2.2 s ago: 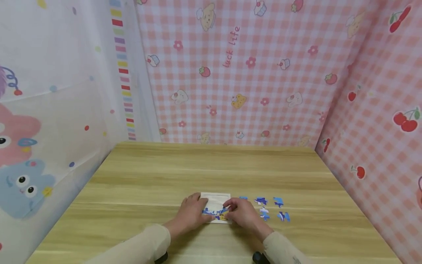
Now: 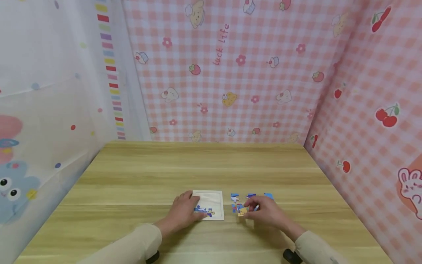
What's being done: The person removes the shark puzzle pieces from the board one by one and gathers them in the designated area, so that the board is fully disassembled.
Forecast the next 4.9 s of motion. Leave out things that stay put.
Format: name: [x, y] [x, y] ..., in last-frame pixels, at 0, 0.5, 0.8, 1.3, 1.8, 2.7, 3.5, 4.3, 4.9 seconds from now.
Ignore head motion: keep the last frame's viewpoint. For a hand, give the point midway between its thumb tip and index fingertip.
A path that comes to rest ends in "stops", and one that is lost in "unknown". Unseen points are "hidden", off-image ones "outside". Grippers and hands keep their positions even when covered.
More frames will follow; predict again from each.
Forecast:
yellow and blue corner puzzle piece: [242, 211] [277, 223] stops
dark blue, white and yellow puzzle piece: [210, 212] [210, 212] [210, 212] [210, 212] [210, 212] [208, 212] [209, 212] [234, 208] [255, 218]
right hand: [242, 208] [274, 220] [276, 221] [271, 217] [229, 204] [208, 210] [211, 207] [235, 203] [255, 213]

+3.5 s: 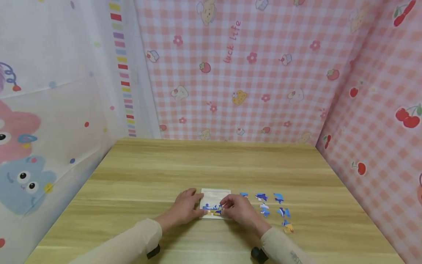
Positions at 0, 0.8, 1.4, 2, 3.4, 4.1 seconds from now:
dark blue, white and yellow puzzle piece: [217, 210] [242, 208] [264, 218] [265, 222] [266, 223] hidden
light blue and orange puzzle piece: [207, 209] [207, 209] [207, 209] [207, 209] [207, 209] [222, 205]
right hand: [220, 206] [244, 202] [264, 213] [265, 215] [206, 206] [220, 199]

